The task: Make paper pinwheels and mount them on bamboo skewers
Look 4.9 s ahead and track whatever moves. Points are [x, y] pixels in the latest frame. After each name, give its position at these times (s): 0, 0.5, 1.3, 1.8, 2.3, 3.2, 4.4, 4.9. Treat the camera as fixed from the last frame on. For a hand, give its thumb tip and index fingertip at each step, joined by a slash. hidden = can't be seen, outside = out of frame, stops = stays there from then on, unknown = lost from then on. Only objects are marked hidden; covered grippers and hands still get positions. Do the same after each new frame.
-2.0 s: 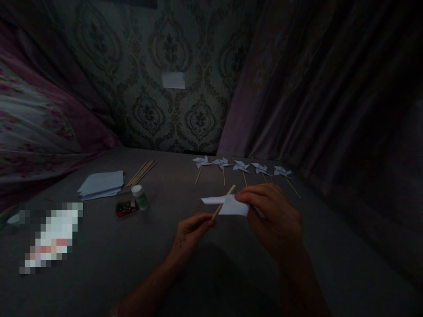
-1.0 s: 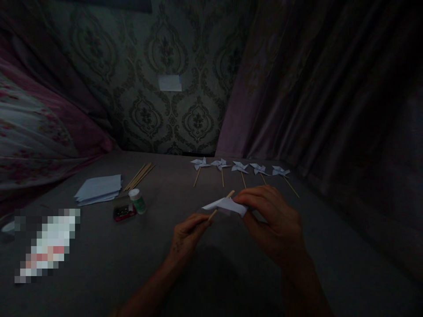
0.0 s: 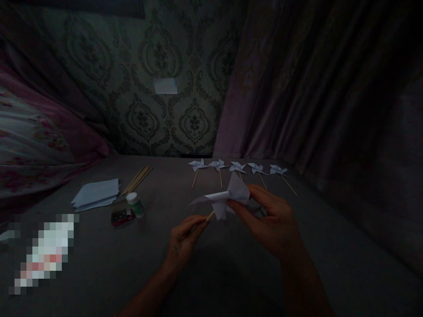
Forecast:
white paper pinwheel on a bamboo skewer: [223, 197] [226, 191] [240, 199] [256, 206] [249, 201] [220, 201] [220, 191] [223, 187]
left hand: [208, 223]/[210, 222] [211, 225]/[212, 223] [214, 228]/[218, 226] [219, 236]/[225, 234] [219, 236]/[224, 233] [216, 233]/[213, 232] [216, 229]/[213, 229] [216, 227]/[214, 231]
right hand: [232, 202]/[228, 194] [230, 191]/[229, 186] [237, 197]/[238, 191] [259, 193]/[252, 199] [249, 200]/[247, 192] [220, 199]/[222, 197] [237, 180]/[225, 190] [250, 194]/[237, 173]

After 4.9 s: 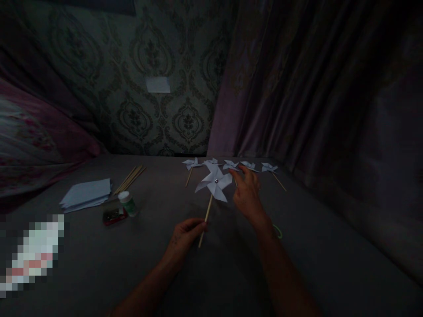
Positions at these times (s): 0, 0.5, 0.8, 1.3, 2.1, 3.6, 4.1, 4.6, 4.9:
white paper pinwheel on a bamboo skewer: [215, 184] [212, 183] [211, 182] [195, 180] [193, 181] [300, 186] stops
left hand: [208, 223]/[207, 227] [206, 221]/[205, 226] [206, 222]/[206, 226] [201, 218]/[201, 216] [206, 221]/[204, 217] [210, 227]/[206, 222] stops
right hand: [240, 190]/[228, 171] [238, 191]/[227, 187] [238, 194]/[228, 178] [212, 210]/[206, 209] [204, 226]/[204, 225] [314, 213]/[316, 212] [315, 213]/[318, 211] [316, 215]/[316, 215] [317, 217]/[316, 217]

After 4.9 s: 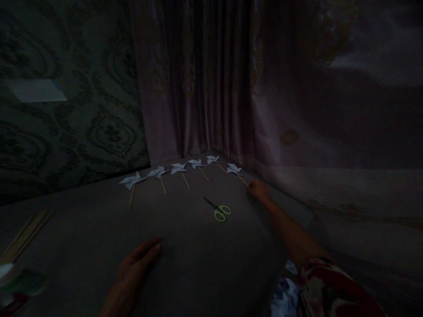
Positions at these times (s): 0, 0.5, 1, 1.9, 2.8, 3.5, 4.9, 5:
white paper pinwheel on a bamboo skewer: [235, 171] [235, 170] [234, 171] [233, 169] [207, 167] stops
left hand: [165, 243]/[162, 240] [165, 243]/[162, 241] [164, 243]/[162, 240] [162, 243]/[160, 241] [164, 244]/[162, 242] [158, 244]/[158, 243] outside outside
right hand: [250, 188]/[250, 188] [251, 188]/[250, 189] [251, 188]/[251, 188] [247, 184]/[247, 185] [239, 188]/[239, 191] [175, 228]/[172, 230] [177, 241]/[173, 238] [177, 241]/[173, 238]

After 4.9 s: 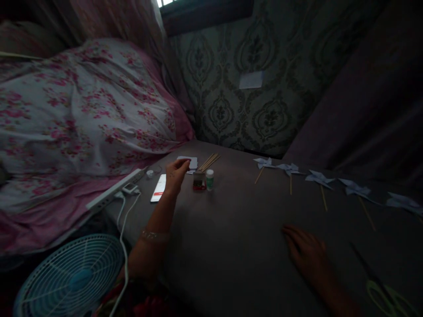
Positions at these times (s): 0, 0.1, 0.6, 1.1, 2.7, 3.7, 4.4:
white paper square: [189, 163] [189, 163] [189, 163] hidden [187, 160] [283, 202] [289, 210]
left hand: [191, 161]/[191, 161] [183, 159]/[184, 159] [173, 163]/[176, 162] unknown
right hand: [288, 238]/[282, 231] [288, 239]/[282, 231] [287, 240]/[282, 232] [286, 240]/[282, 232] [286, 237]/[281, 230] [291, 224]/[281, 223] [303, 223]/[297, 221]

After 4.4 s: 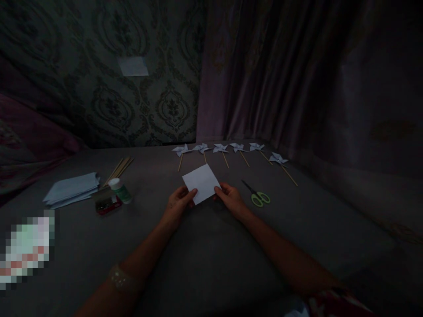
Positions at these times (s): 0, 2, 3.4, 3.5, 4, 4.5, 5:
white paper square: [202, 183] [187, 178] [183, 159] stops
green-handled scissors: [256, 195] [245, 185] [203, 190] stops
left hand: [198, 190]/[195, 188] [190, 189]/[186, 192] [192, 170]/[189, 173] stops
right hand: [213, 187]/[211, 188] [246, 189]/[249, 192] [197, 195]/[202, 200] stops

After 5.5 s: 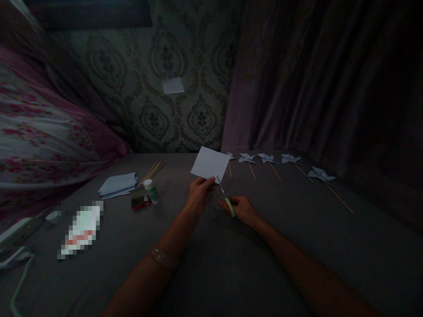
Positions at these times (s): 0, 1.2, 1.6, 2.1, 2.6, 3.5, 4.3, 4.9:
white paper square: [210, 165] [212, 166] [204, 165] [222, 177] [228, 186] [229, 176] [208, 162] [211, 165]
green-handled scissors: [226, 199] [226, 198] [228, 200] [252, 180] [249, 183] [251, 184] [226, 200] [227, 199]
left hand: [217, 178]/[214, 179] [219, 180]/[217, 181] [205, 175]/[202, 177] [219, 186]/[219, 183] [222, 190]/[222, 189] [231, 191]/[228, 190] [213, 176]/[209, 177] [216, 177]/[212, 177]
right hand: [217, 203]/[228, 211] [218, 202]/[227, 210] [220, 201]/[224, 206] [243, 180]/[242, 184] [238, 187]/[239, 186] [239, 182]/[240, 185] [218, 204]/[223, 212] [218, 203]/[225, 214]

